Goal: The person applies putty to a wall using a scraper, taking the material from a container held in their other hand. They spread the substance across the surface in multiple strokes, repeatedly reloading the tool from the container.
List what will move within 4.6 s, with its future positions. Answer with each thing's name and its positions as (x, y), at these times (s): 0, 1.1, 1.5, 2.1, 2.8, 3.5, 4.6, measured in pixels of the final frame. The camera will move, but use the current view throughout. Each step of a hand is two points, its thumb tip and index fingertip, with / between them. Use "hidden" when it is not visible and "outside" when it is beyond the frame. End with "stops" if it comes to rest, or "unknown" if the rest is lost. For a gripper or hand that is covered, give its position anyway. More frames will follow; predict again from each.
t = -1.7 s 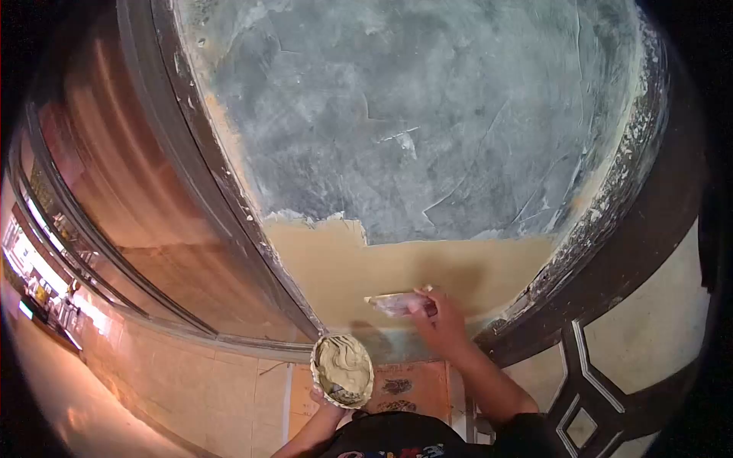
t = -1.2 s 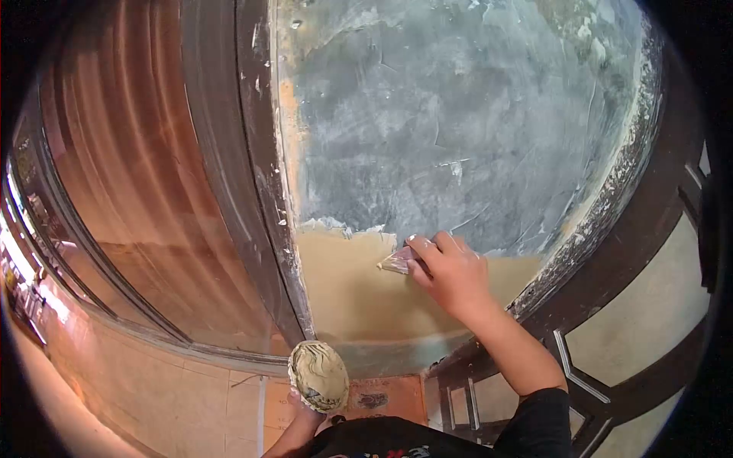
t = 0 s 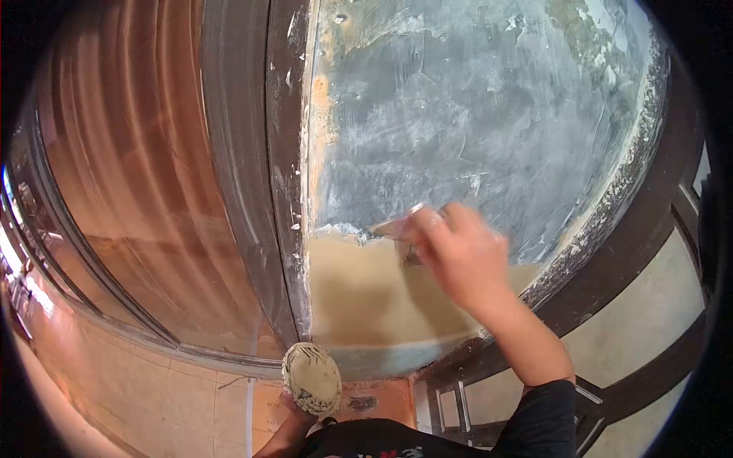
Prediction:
round tub of beige putty: (312, 379) hidden hidden hidden hidden (316, 394) (315, 397)
red plastic putty scraper: (399, 229) (377, 339) (387, 346) (421, 344) (437, 269) (430, 242) (422, 256)
right hand: (421, 242)/(414, 233) (397, 358)/(394, 349) (404, 364)/(404, 355) (436, 359)/(438, 351) (459, 269)/(451, 250) (456, 252)/(447, 230) (454, 250)/(448, 233)

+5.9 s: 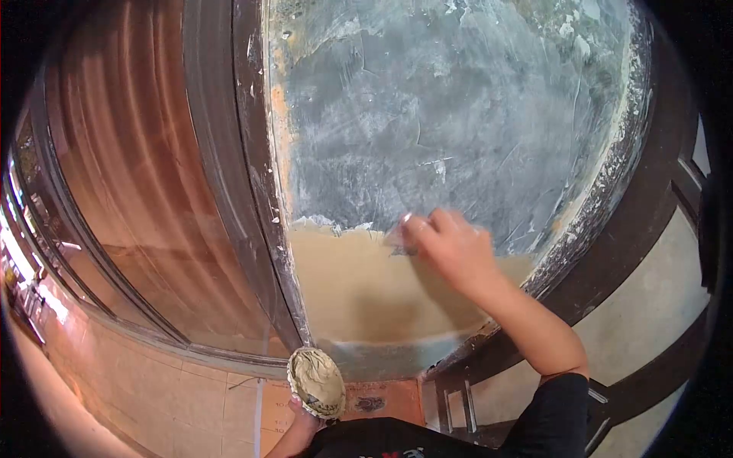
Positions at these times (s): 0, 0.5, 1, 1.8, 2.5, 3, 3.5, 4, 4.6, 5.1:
round tub of beige putty: hidden (315, 382) (316, 371) (358, 383) (376, 396) (340, 387) (305, 381) (297, 374) (290, 370) (280, 366)
red plastic putty scraper: (401, 234) (394, 249) (405, 308) (401, 346) (402, 352) (409, 314) (413, 247) (414, 228) (412, 204) (402, 246)
right hand: (422, 252)/(409, 239) (428, 252)/(416, 237) (415, 313)/(416, 303) (412, 366)/(412, 357) (407, 378)/(410, 369) (428, 319)/(425, 306) (432, 252)/(432, 236) (433, 239)/(432, 224) (418, 230)/(415, 206) (424, 256)/(424, 240)

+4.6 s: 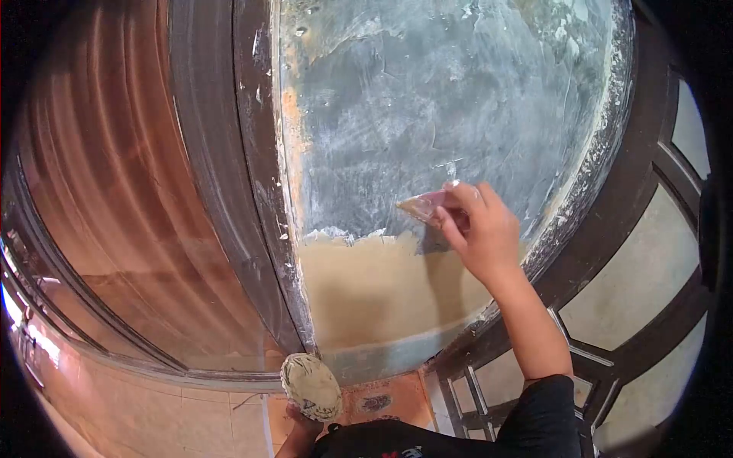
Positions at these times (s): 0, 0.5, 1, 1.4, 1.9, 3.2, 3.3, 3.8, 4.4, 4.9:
round tub of beige putty: (312, 387) (299, 384) (292, 383) (285, 385) (280, 387) hidden hidden hidden (357, 376) (350, 378)
red plastic putty scraper: (428, 207) (415, 248) (402, 231) (356, 267) (388, 196) (387, 331) (389, 330) (417, 318) (448, 232) (428, 252)
left hand: (281, 403)/(303, 369) (269, 398)/(293, 369) (259, 395)/(290, 368) (254, 397)/(279, 369) (250, 399)/(275, 368) unknown
right hand: (435, 232)/(433, 209) (438, 255)/(437, 240) (421, 242)/(421, 225) (391, 261)/(384, 247) (397, 220)/(399, 197) (403, 356)/(400, 346) (402, 356)/(400, 346) (427, 328)/(431, 315) (464, 240)/(464, 221) (455, 246)/(450, 232)

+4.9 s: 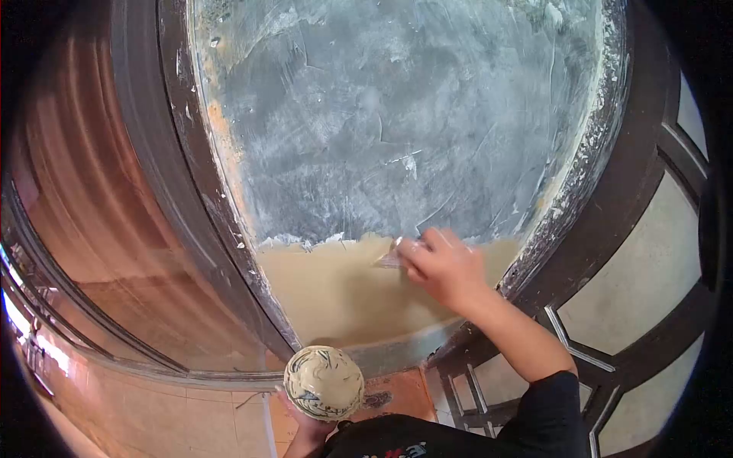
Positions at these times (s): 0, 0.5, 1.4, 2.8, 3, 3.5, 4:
round tub of beige putty: (324, 384) (322, 382) (332, 380) (315, 388) (308, 388) (280, 380) hidden
red plastic putty scraper: (391, 258) (434, 225) (459, 224) (349, 234) (355, 231) (375, 304) (322, 338)
left hand: (275, 386)/(309, 358) (275, 383)/(312, 357) (284, 380)/(320, 356) (269, 389)/(306, 365) (261, 390)/(299, 368) (240, 385)/(275, 357) unknown
right hand: (423, 249)/(415, 235) (438, 244)/(438, 224) (463, 236)/(465, 220) (384, 235)/(378, 215) (388, 228)/(383, 206) (386, 305)/(394, 300) (341, 359)/(335, 350)

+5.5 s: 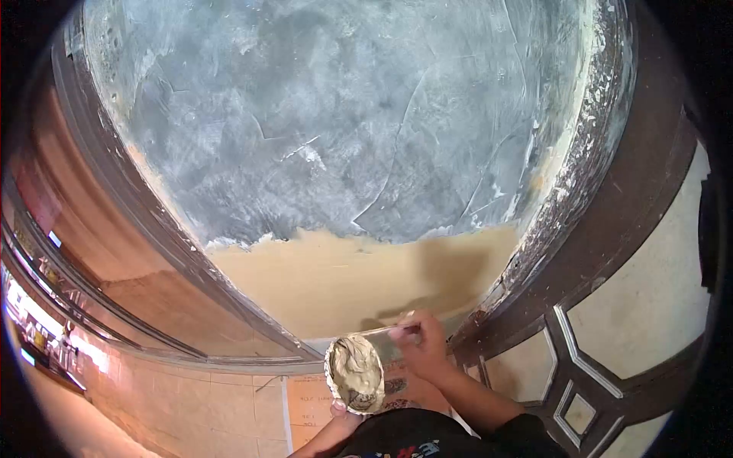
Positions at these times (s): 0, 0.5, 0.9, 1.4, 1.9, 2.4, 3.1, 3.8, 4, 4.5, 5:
round tub of beige putty: hidden (348, 380) (307, 384) (266, 388) (252, 381) (252, 378) (252, 376) (260, 380) (274, 379) (316, 380) (352, 379)
red plastic putty scraper: (387, 331) (405, 339) (381, 339) (279, 273) (277, 274) (298, 278) (340, 289) (364, 362) (389, 352) (469, 265) (442, 336)
right hand: (392, 332)/(399, 323) (416, 331)/(417, 320) (393, 335)/(395, 324) (295, 271)/(306, 262) (296, 275)/(307, 265) (316, 283)/(330, 274) (349, 300)/(349, 288) (372, 366)/(369, 368) (401, 353)/(396, 353) (481, 273)/(474, 267) (453, 334)/(450, 334)

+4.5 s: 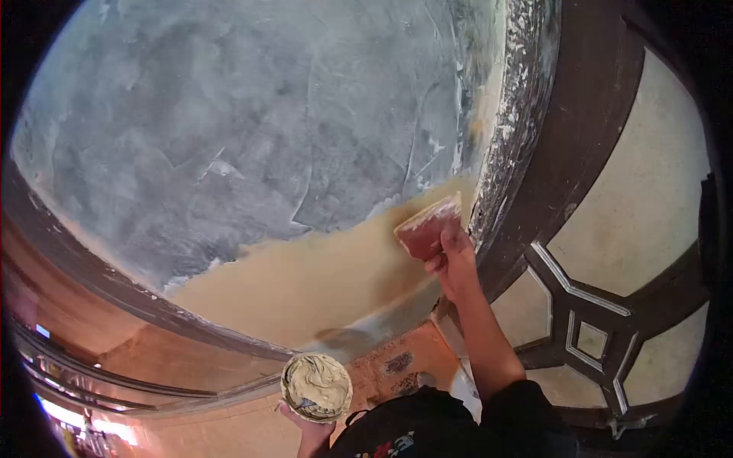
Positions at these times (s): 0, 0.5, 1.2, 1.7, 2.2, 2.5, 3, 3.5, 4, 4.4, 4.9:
round tub of beige putty: (316, 387) (351, 375) (380, 368) (368, 361) (375, 354) (377, 360) (372, 373) (349, 391) (303, 408) (283, 413) (272, 412)
red plastic putty scraper: (429, 228) (428, 304) (435, 297) (413, 309) (395, 298) (385, 308) (371, 334) (377, 319) (366, 326) (334, 307) (253, 286)
left hand: (283, 401)/(302, 372) (349, 389)/(318, 377) (352, 387)/(358, 359) (336, 387)/(347, 350) (353, 379)/(354, 332) (363, 385)/(364, 339) (371, 400)/(369, 359) (319, 422)/(330, 373) (267, 431)/(286, 389) (250, 432)/(268, 393) (240, 426)/(256, 394)
right hand: (444, 233)/(436, 229) (438, 298)/(435, 299) (440, 299)/(440, 298) (423, 304)/(417, 303) (417, 316)/(410, 308) (405, 333)/(396, 323) (390, 335)/(383, 324) (391, 304)/(387, 306) (395, 304)/(376, 320) (355, 298)/(338, 293) (264, 286)/(265, 277)

